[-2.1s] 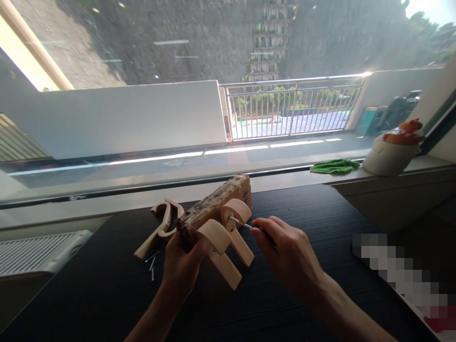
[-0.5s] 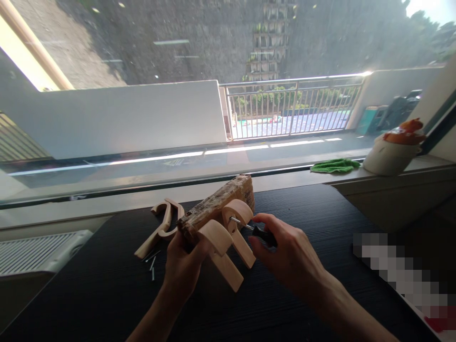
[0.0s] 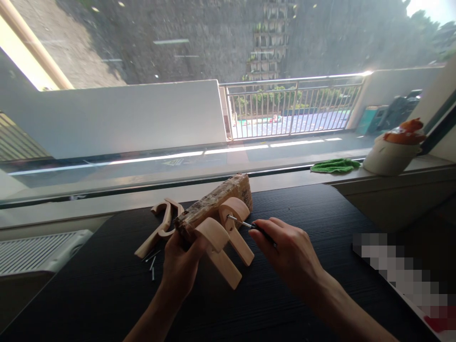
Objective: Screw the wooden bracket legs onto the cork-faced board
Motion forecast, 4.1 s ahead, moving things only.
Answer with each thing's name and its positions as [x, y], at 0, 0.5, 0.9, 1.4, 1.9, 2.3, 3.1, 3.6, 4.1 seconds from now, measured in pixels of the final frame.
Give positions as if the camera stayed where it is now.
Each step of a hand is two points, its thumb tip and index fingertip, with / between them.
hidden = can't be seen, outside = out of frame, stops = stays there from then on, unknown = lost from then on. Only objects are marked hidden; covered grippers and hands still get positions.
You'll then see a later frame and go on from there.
black-handled screwdriver: [256, 228] [250, 228] [251, 226] [241, 232] [245, 230] [242, 232] [245, 233] [246, 236] [248, 231]
left hand: [207, 237]/[203, 224] [210, 233]/[204, 218] [210, 230]/[206, 214] [208, 247]/[201, 218] [201, 248]/[197, 227] [200, 247]/[194, 226] [202, 247]/[195, 226] [203, 249]/[198, 227] [203, 250]/[198, 227]
right hand: [257, 232]/[254, 233] [254, 236]/[248, 224] [259, 237]/[250, 226] [253, 245]/[241, 234] [255, 240]/[250, 229] [251, 241]/[251, 235] [252, 243]/[252, 236] [252, 246]/[252, 235] [255, 237]/[248, 233]

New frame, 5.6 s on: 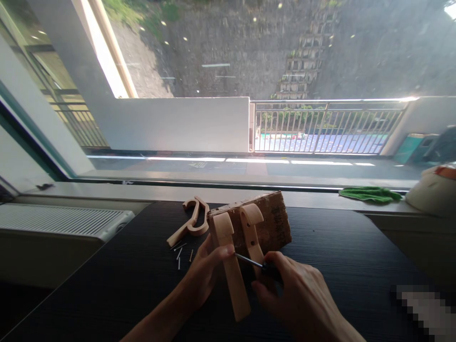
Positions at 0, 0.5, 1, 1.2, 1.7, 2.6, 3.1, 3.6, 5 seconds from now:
cork-faced board with wooden bracket legs: [250, 227] [244, 223] [244, 222] [244, 223] [242, 217] [241, 217] [242, 217] stops
black-handled screwdriver: [263, 267] [273, 245] [278, 241] [278, 241] [276, 239] [274, 241] [274, 243] [277, 246] [279, 248]
left hand: [231, 247]/[233, 236] [228, 243]/[229, 230] [229, 245]/[227, 224] stops
right hand: [264, 281]/[265, 269] [281, 259]/[276, 246] [284, 254]/[278, 241] [285, 255]/[278, 241] [285, 253]/[284, 241] [283, 254]/[283, 243] [280, 255]/[280, 243] [281, 255]/[280, 242] [283, 257]/[278, 241]

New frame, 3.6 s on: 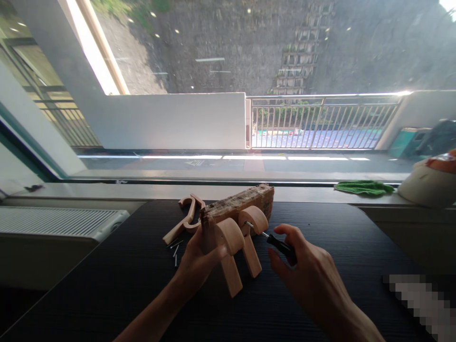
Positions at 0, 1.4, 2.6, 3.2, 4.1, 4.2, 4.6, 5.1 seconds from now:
left hand: [227, 246]/[222, 224] [228, 247]/[222, 222] [228, 248]/[222, 223] [228, 248]/[223, 224] [229, 249]/[221, 221] [229, 249]/[223, 223] [228, 247]/[221, 220] [224, 237]/[225, 222]
right hand: [276, 249]/[275, 236] [278, 250]/[273, 235] [277, 246]/[272, 240] [280, 246]/[274, 236] [277, 245]/[272, 240] [277, 246]/[271, 237] [281, 246]/[273, 234] [267, 258]/[270, 243]

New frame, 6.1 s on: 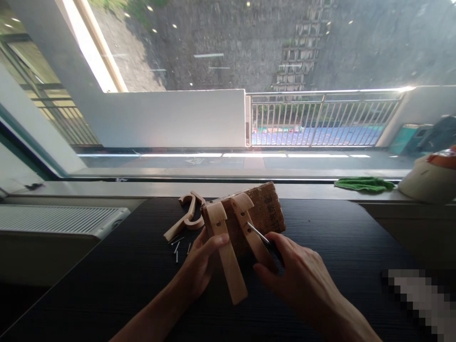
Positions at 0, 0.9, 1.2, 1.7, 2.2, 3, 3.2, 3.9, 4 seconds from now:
cork-faced board with wooden bracket legs: [244, 220] [244, 218] [243, 218] [239, 211] [239, 210] [241, 212] [242, 218] stops
black-handled screwdriver: [270, 243] [274, 234] [275, 234] [273, 237] [272, 237] [273, 240] [274, 234] stops
left hand: [227, 235]/[228, 220] [230, 239]/[229, 225] [231, 240]/[227, 219] [230, 245]/[222, 221] [230, 247]/[221, 220] [230, 244]/[222, 218] stops
right hand: [262, 265]/[265, 241] [280, 244]/[270, 229] [281, 243]/[270, 229] [278, 247]/[272, 233] [276, 244]/[268, 231] [273, 247]/[269, 231] [278, 243]/[272, 230] [277, 244]/[269, 226] [277, 244]/[269, 227]

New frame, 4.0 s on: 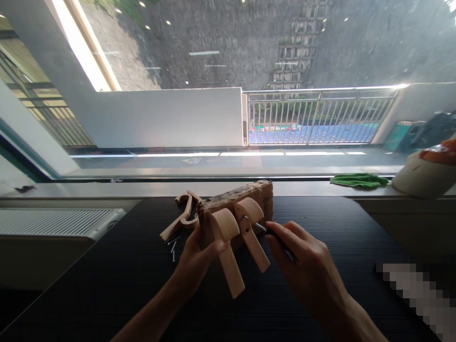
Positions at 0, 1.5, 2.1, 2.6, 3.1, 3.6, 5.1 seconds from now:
cork-faced board with wooden bracket legs: [237, 214] [240, 217] [240, 217] [238, 218] [239, 217] [240, 215] [266, 266]
black-handled screwdriver: [270, 232] [270, 231] [260, 243] [268, 227] [271, 226] [274, 227] [287, 230]
left hand: [226, 240]/[220, 218] [221, 231]/[220, 214] [222, 230]/[222, 215] [222, 232]/[223, 217] [225, 235]/[221, 214] [228, 241]/[223, 217] [250, 250]/[257, 239]
right hand: [272, 241]/[264, 224] [267, 243]/[268, 248] [260, 250]/[254, 246] [276, 238]/[267, 222] [280, 236]/[269, 221] [286, 239]/[279, 228] [284, 232]/[276, 218]

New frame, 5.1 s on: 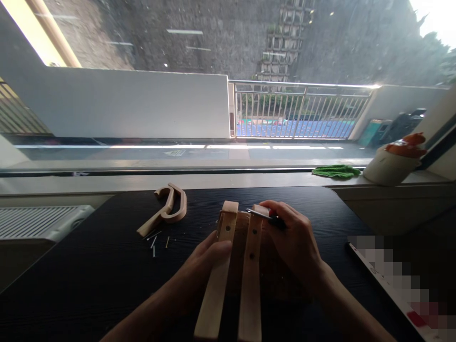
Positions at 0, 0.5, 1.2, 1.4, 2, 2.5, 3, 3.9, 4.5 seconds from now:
cork-faced board with wooden bracket legs: [251, 255] [244, 242] [240, 247] stops
black-handled screwdriver: [271, 219] [281, 213] [262, 259] [251, 270] [262, 245] [261, 244] [261, 244] [259, 230] [258, 230]
small brass screw: [167, 242] [167, 242] [167, 242] [167, 242] [167, 242] [166, 248] [185, 245] [227, 237] [229, 240]
left hand: [234, 240]/[241, 229] [214, 225]/[218, 224] [192, 242]/[207, 232] [193, 244]/[208, 235] [130, 249]/[143, 248] [161, 248]/[168, 249] [168, 230]/[171, 231] [226, 236]/[230, 236] [229, 240]/[235, 239]
right hand: [268, 221]/[260, 208] [279, 215]/[272, 205] [251, 258]/[231, 242] [245, 262]/[226, 254] [257, 244]/[249, 233] [255, 243]/[246, 235] [259, 243]/[247, 233] [259, 238]/[255, 234] [258, 237]/[253, 233]

